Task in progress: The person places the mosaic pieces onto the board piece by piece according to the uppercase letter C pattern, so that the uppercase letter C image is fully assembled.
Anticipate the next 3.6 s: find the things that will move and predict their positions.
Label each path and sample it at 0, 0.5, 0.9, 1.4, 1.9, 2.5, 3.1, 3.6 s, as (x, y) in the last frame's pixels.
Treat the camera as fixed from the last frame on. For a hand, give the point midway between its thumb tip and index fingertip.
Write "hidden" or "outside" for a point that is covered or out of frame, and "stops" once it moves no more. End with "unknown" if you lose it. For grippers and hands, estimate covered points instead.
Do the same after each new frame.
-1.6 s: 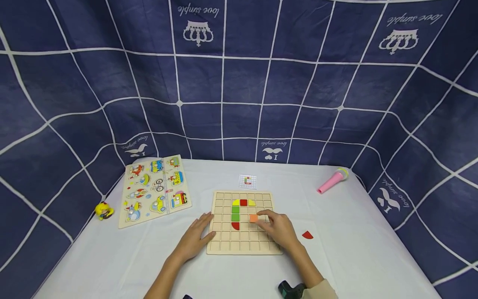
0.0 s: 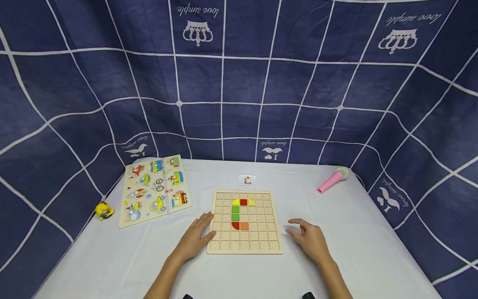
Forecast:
red quarter-circle mosaic piece: (308, 235) (308, 235) (306, 234) (297, 226) (290, 221) (293, 220) (289, 218) (262, 218)
right hand: (286, 230) (306, 238) (306, 238) (297, 230) (287, 226) (292, 224) (288, 222) (261, 222)

